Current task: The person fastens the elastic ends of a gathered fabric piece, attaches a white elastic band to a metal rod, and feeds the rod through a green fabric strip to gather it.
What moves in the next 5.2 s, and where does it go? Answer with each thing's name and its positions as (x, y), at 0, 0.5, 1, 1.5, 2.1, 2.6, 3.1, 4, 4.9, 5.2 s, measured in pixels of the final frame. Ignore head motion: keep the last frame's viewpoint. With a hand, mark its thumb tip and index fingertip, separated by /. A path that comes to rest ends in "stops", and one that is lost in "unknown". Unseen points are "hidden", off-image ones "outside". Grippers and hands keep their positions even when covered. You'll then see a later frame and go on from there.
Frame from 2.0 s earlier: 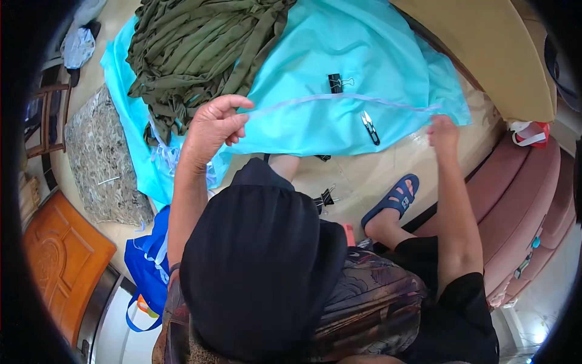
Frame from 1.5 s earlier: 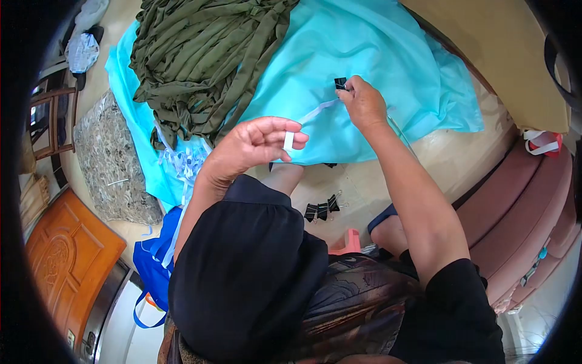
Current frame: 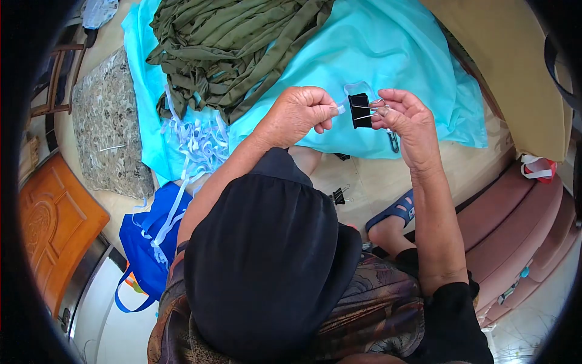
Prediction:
large black binder clip: (360, 110) (352, 112) (354, 102) (364, 63) stops
white elastic band: (350, 89) (352, 87) (357, 97) (378, 96) (371, 92) (356, 120) (338, 80) (358, 83) (361, 94) (358, 98)
thin metal rod: hidden hidden hidden (417, 140) (405, 129) (406, 126) (324, 99) (365, 96) (374, 104) (373, 107)
olive green fabric strip: hidden hidden hidden hidden hidden hidden (275, 64) (275, 64) (276, 119) (287, 102)
left hand: (338, 109)/(333, 117) (340, 115)/(338, 118) (346, 104)/(344, 88) (315, 98)/(313, 96) (318, 112)/(317, 111) (337, 117)/(343, 113) (320, 86)/(327, 97) (266, 95)/(266, 94) (241, 165)/(239, 161) (285, 80)/(279, 79)
right hand: (383, 108)/(380, 93) (375, 108)/(375, 95) (376, 99)/(377, 86) (418, 105)/(415, 105) (412, 138)/(414, 136) (402, 142)/(401, 137) (347, 127)/(351, 119) (378, 136)/(377, 137) (385, 135)/(384, 136) (386, 140)/(384, 140)

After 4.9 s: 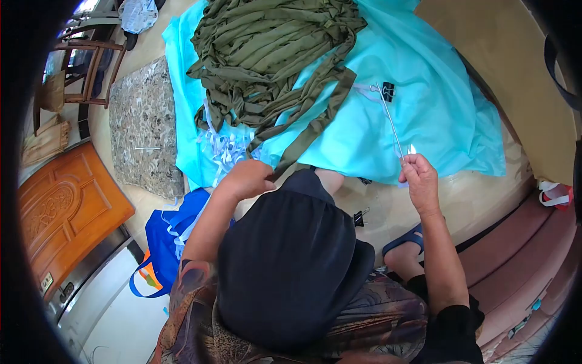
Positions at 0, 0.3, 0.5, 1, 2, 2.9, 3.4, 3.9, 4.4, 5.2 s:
white elastic band: (382, 123) (380, 126) (380, 125) (376, 134) (378, 129) (382, 128) (372, 137) (372, 134) (367, 102) (374, 183)
thin metal rod: (394, 132) (393, 135) (389, 132) (365, 146) (366, 150) (377, 140) (349, 158) (346, 154) (369, 153) hidden
olive green fabric strip: (305, 141) (314, 127) (334, 103) (320, 113) (322, 122) (320, 123) (314, 124) (317, 123) (362, 136) (371, 142)
left hand: (269, 180)/(268, 176) (313, 108)/(308, 106) (337, 113)/(326, 109) (313, 101)/(321, 103) (322, 121)/(321, 127) (314, 115)/(325, 116) (305, 111)/(315, 107) (309, 109)/(318, 105) (362, 147)/(370, 144) (376, 138)/(371, 148)
right hand: (403, 162)/(402, 163) (403, 166)/(401, 167) (400, 165)/(399, 166) (384, 184)/(384, 184) (383, 180)/(384, 182) (397, 179)/(397, 180) (380, 198)/(382, 196) (375, 194)/(378, 192) (375, 166)/(378, 159) (376, 155)/(380, 136)

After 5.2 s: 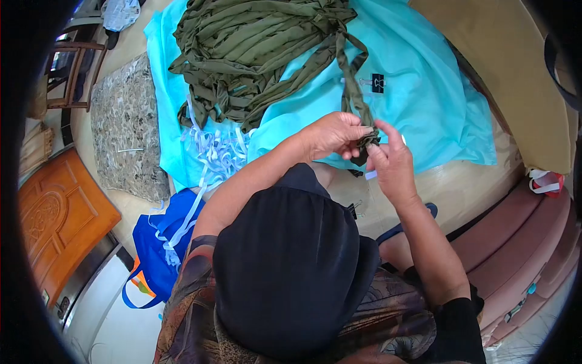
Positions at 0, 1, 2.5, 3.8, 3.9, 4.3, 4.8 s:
white elastic band: (370, 175) (369, 169) (364, 92) stops
olive green fabric strip: (366, 133) (357, 127) (356, 140) (373, 138) (375, 139) (410, 85) (379, 115)
left hand: (371, 129)/(365, 139) (356, 96)/(352, 102) (353, 121)/(351, 129) (367, 120)/(365, 128) (372, 119)/(366, 128) (410, 48)/(399, 60) (361, 105)/(353, 105)
right hand: (371, 146)/(375, 127) (376, 148)/(376, 143) (363, 168)/(370, 173) (374, 159)/(379, 132) (374, 156)/(380, 129) (409, 83)/(405, 61) (386, 131)/(379, 125)

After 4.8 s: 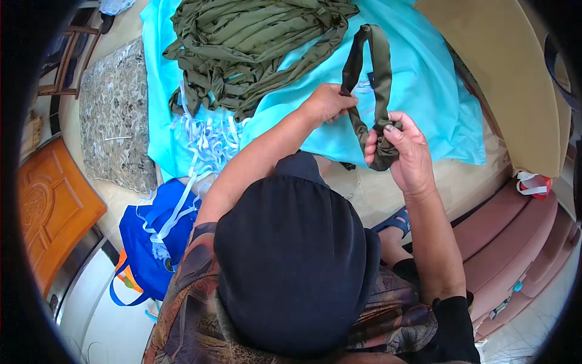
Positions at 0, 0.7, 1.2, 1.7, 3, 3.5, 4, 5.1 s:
white elastic band: (363, 86) (359, 100) (366, 107) (367, 104) (362, 89) (349, 78) (356, 87) (347, 77)
olive green fabric strip: (379, 109) (351, 136) (345, 139) (352, 133) (356, 115) (341, 99) (343, 101) (338, 97)
left hand: (360, 99)/(351, 99) (304, 79)/(308, 89) (331, 97)/(325, 105) (342, 97)/(336, 107) (349, 86)/(348, 89) (297, 52)/(299, 53) (337, 64)/(341, 68) (307, 53)/(308, 57)
right hand: (389, 124)/(381, 118) (356, 150)/(356, 148) (352, 160)/(354, 157) (354, 150)/(355, 145) (362, 136)/(362, 128) (380, 154)/(392, 148) (348, 128)/(355, 115) (356, 137)/(369, 142)

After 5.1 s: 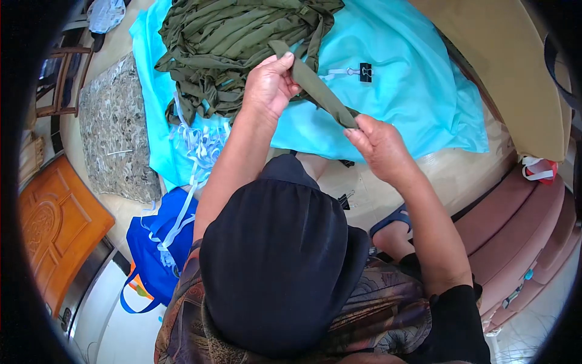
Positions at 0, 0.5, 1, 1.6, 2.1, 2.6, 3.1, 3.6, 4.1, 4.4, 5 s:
white elastic band: (335, 74) (352, 65) (338, 71) (334, 74) (338, 79) (341, 87) (333, 91) (337, 86) stops
olive green fabric strip: (325, 96) (329, 143) (341, 134) (344, 129) (352, 137) (351, 128) (361, 115) (351, 129) stops
left hand: (290, 53)/(292, 57) (291, 64)/(294, 68) (333, 115)/(330, 122) (330, 96)/(324, 108) (348, 126)/(343, 135) (337, 105)/(327, 116) (328, 112)/(328, 116) (332, 102)/(335, 98) (346, 120)/(346, 115) (340, 101)/(338, 107) (331, 93)/(332, 102)
right hand: (346, 135)/(361, 138) (389, 130)/(377, 118) (350, 153)/(351, 137) (355, 166)/(352, 150) (355, 155)/(359, 132) (356, 151)/(357, 136) (360, 161)/(353, 140) (355, 159)/(363, 132) (352, 147)/(353, 123) (355, 147)/(355, 124) (355, 159)/(358, 131)

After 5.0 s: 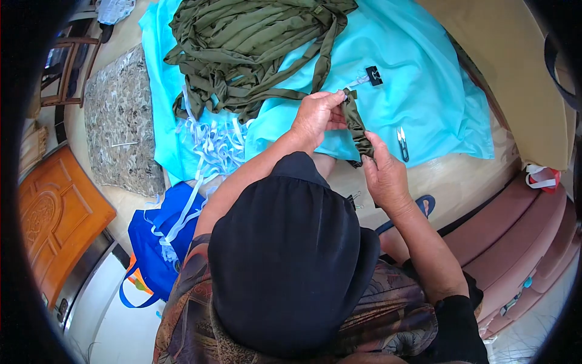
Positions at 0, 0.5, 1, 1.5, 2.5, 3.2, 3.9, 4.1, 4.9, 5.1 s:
large black binder clip: (374, 76) (374, 76) (374, 76) (374, 76) (374, 76) (374, 106) (364, 211) (418, 241) (343, 175) (378, 218)
white elastic band: (351, 86) (349, 88) (349, 86) (341, 84) (344, 81) (388, 188) hidden outside (424, 343) (412, 324)
thin metal rod: hidden hidden hidden hidden hidden (392, 71) hidden hidden (91, 25) (79, 33)
olive green fabric strip: (359, 133) (358, 134) (355, 131) (355, 131) (356, 137) (407, 139) outside outside (436, 343) (447, 346)
left hand: (344, 93)/(344, 102) (349, 96)/(346, 98) (334, 93)/(335, 96) (337, 89)/(336, 90) (344, 94)/(340, 86) (396, 91)/(397, 91) unknown
right hand: (365, 160)/(370, 132) (366, 161)/(368, 135) (365, 163)/(368, 139) (367, 166)/(368, 143) (362, 156)/(365, 133) (415, 163)/(432, 126) outside outside (431, 349)/(428, 346) (444, 352)/(440, 351)

